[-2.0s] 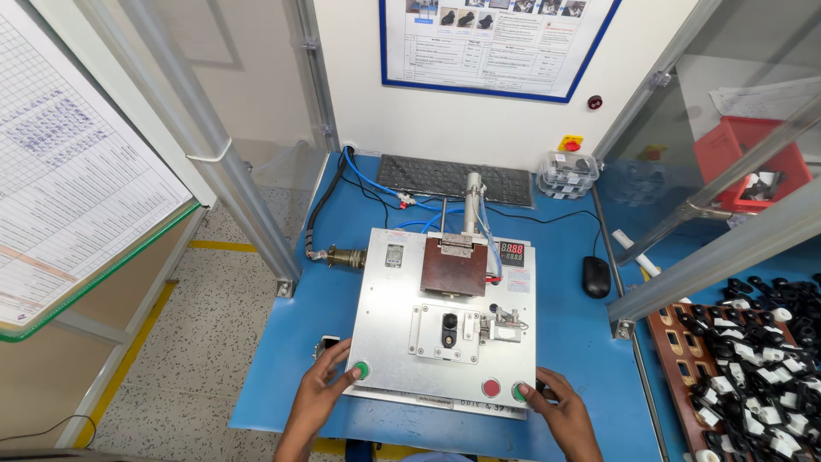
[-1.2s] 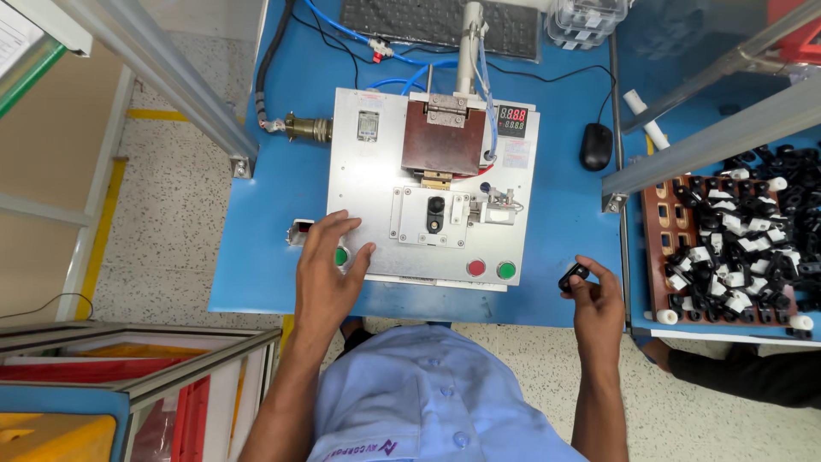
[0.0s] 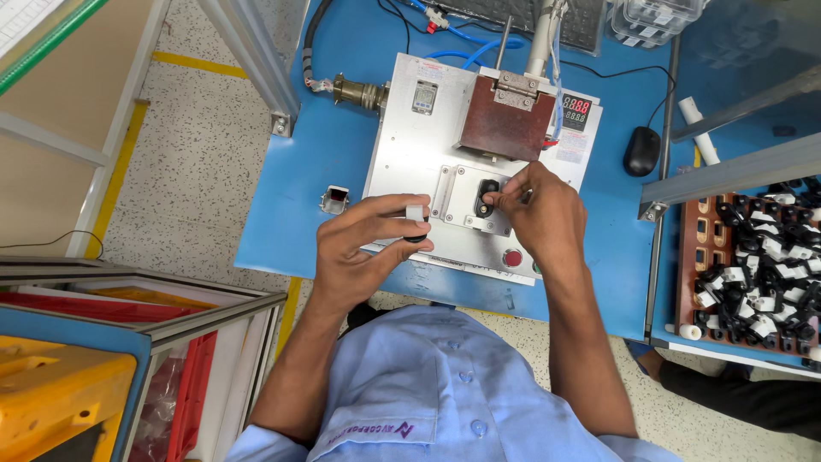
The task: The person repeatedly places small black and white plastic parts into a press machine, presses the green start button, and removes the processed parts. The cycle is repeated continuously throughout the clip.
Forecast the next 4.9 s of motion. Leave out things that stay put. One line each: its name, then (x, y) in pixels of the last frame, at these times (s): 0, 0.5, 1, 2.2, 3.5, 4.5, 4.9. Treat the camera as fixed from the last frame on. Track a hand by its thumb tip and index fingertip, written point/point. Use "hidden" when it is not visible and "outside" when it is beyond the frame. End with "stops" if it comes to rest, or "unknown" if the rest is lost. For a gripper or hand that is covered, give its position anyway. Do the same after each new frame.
small black and white plastic part: (416, 225) (373, 203) (339, 229) hidden (333, 227) (392, 212) (377, 216)
small black and white plastic part: hidden hidden hidden hidden (556, 261) (617, 269) (544, 220)
left hand: (423, 244)/(414, 220) (373, 212)/(358, 188) (375, 229)/(365, 212) (479, 184)/(467, 160) (368, 227)/(358, 213) (442, 217)/(427, 186) (499, 195)/(491, 173)
right hand: (492, 194)/(512, 192) (547, 239)/(550, 223) (537, 264)/(530, 262) (730, 258)/(757, 264) (531, 260)/(538, 249) (615, 266)/(624, 248) (545, 228)/(552, 203)

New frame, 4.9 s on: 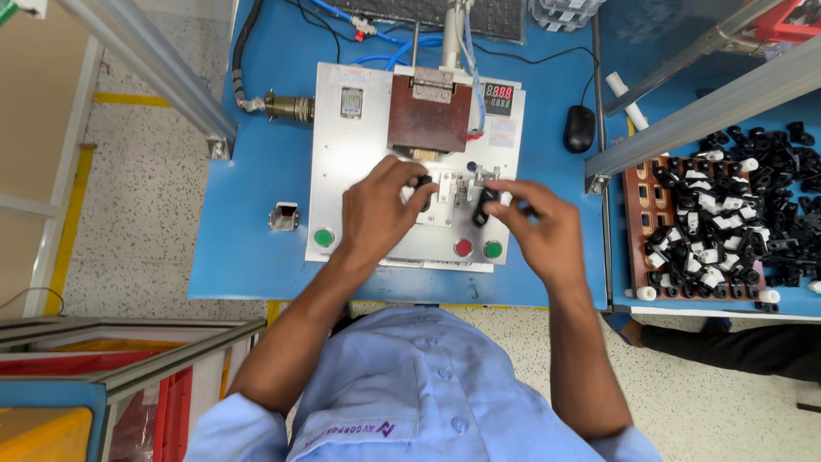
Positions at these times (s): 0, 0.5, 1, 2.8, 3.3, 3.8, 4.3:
small black and white plastic part: (325, 221) (290, 229) hidden hidden hidden hidden hidden
small black and white plastic part: (422, 190) (324, 192) hidden hidden hidden hidden hidden
small black and white plastic part: (485, 205) (428, 188) (430, 190) (429, 197) (420, 192) stops
left hand: (437, 186)/(425, 166) (340, 208)/(304, 186) (447, 280)/(463, 248) unknown
right hand: (488, 213)/(491, 188) (432, 192)/(432, 168) (434, 189)/(424, 171) (439, 197)/(456, 185) (500, 242)/(491, 237) (492, 244)/(484, 236) (635, 245)/(648, 244)

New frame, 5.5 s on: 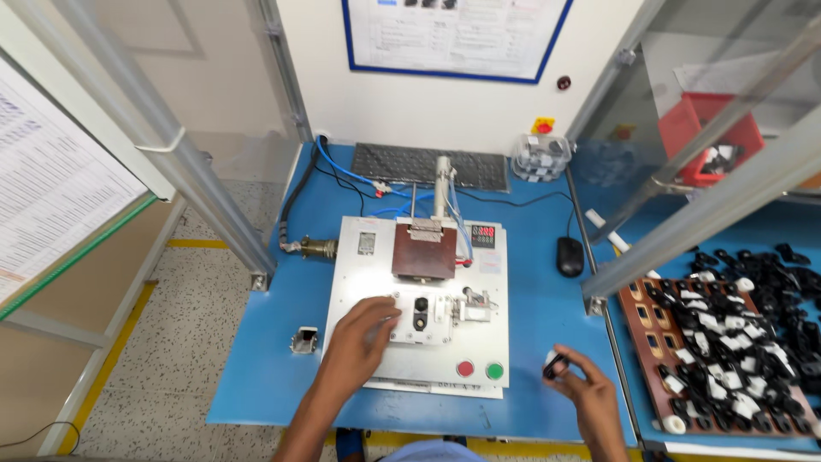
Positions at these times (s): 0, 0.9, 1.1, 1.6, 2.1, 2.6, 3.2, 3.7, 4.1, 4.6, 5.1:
small black and white plastic part: (421, 313) (421, 313) (421, 313) (421, 313) (344, 289) (419, 396) (393, 384) (369, 373) (348, 362) (360, 357) (314, 360)
small black and white plastic part: (554, 366) (517, 369) (524, 381) (544, 371) (432, 314) (429, 317) (427, 320) (424, 324) (429, 321) (430, 318) (418, 312)
left hand: (386, 324)/(389, 314) (339, 361)/(329, 349) (344, 367)/(330, 356) (417, 340)/(409, 313) (343, 300)/(328, 279) (415, 402)/(425, 371) (456, 406)/(468, 373) (328, 412)/(340, 363) (348, 378)/(339, 365) (356, 373)/(337, 351) (313, 350)/(318, 341)
right hand: (560, 365)/(557, 350) (492, 369)/(504, 353) (510, 380)/(515, 368) (548, 378)/(550, 357) (437, 314)/(432, 296) (434, 318)/(429, 301) (433, 320)/(446, 310) (433, 323)/(448, 315) (439, 320)/(452, 313) (435, 319)/(449, 314) (514, 360)/(527, 343)

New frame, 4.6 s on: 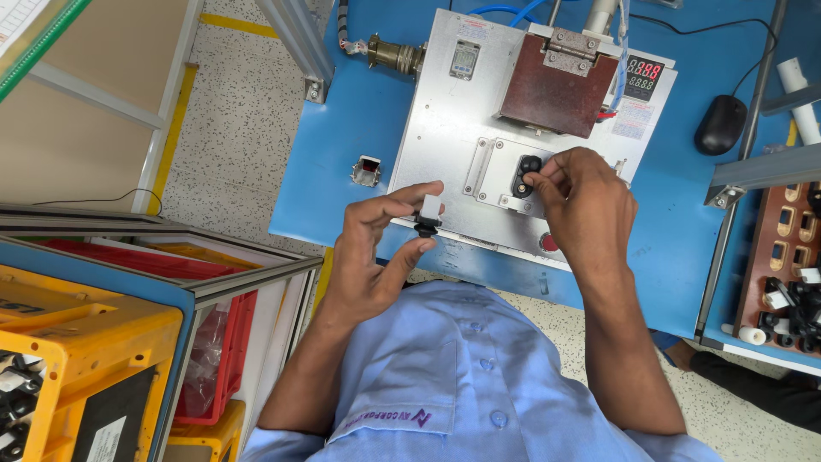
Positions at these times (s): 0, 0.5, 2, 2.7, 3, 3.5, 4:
small black and white plastic part: (428, 216) (361, 195) hidden hidden hidden hidden hidden
small black and white plastic part: (525, 176) (511, 166) stops
small black and white plastic part: hidden hidden hidden (752, 249) (629, 249) (590, 246) (587, 238)
left hand: (424, 238)/(402, 208) (362, 186)/(366, 174) (505, 142)/(501, 129) (499, 150)/(488, 130) (479, 151)/(449, 145) (392, 192)/(380, 177) (388, 196)/(372, 181)
right hand: (526, 176)/(549, 173) (608, 241)/(629, 223) (765, 291)/(771, 309) (763, 259)/(784, 244) (634, 245)/(641, 227) (562, 234)/(576, 221) (558, 239)/(578, 223)

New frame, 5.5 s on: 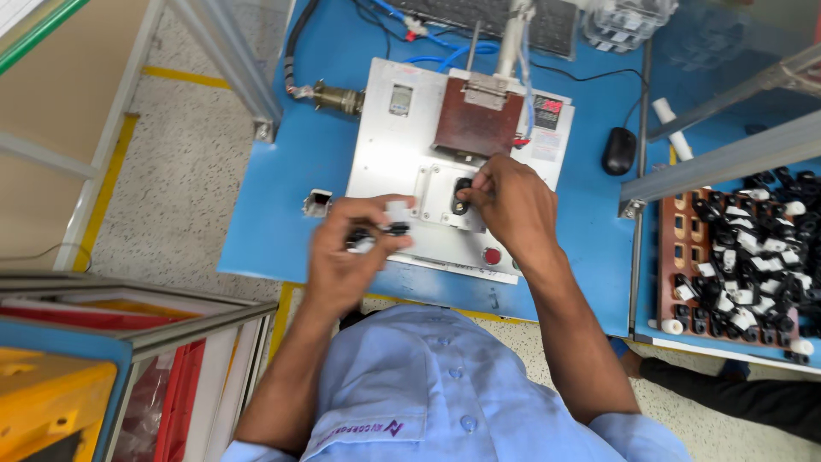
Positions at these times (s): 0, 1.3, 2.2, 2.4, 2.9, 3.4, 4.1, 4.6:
small black and white plastic part: (398, 219) (304, 223) (427, 161) (440, 160) (445, 172) (338, 199) (338, 208) (339, 228)
small black and white plastic part: hidden hidden (670, 276) (676, 282) (654, 254) (558, 266) (541, 259) (590, 269)
left hand: (410, 239)/(385, 215) (349, 227)/(329, 225) (440, 189)/(434, 160) (447, 193)/(440, 159) (454, 196)/(452, 169) (376, 198)/(356, 190) (354, 236)/(329, 230) (381, 223)/(371, 208)
right hand: (463, 197)/(482, 190) (515, 256)/(512, 245) (672, 283)/(691, 281) (671, 288)/(689, 282) (656, 266)/(665, 253) (560, 263)/(558, 246) (515, 258)/(522, 251) (583, 268)/(587, 252)

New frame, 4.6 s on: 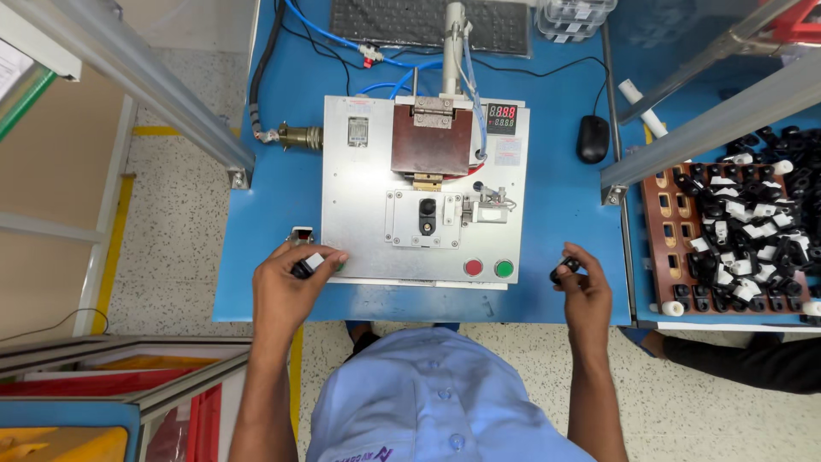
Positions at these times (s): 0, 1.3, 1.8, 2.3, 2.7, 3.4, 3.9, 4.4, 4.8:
small black and white plastic part: (308, 266) (320, 300) outside hidden hidden hidden hidden hidden hidden
small black and white plastic part: (427, 216) (357, 261) outside hidden hidden hidden hidden hidden hidden
small black and white plastic part: (564, 269) (429, 219) stops
small black and white plastic part: hidden hidden hidden hidden hidden (693, 299) (672, 284) (631, 267) (556, 270)
left hand: (346, 256)/(334, 242) (356, 278)/(331, 266) outside unknown
right hand: (557, 269)/(560, 252) (432, 217)/(451, 207) (480, 224)/(498, 222) (501, 262)/(510, 249) (510, 264)/(503, 258) (579, 273)/(573, 263) (660, 279)/(665, 275) (628, 253)/(634, 250) (554, 262)/(549, 252)

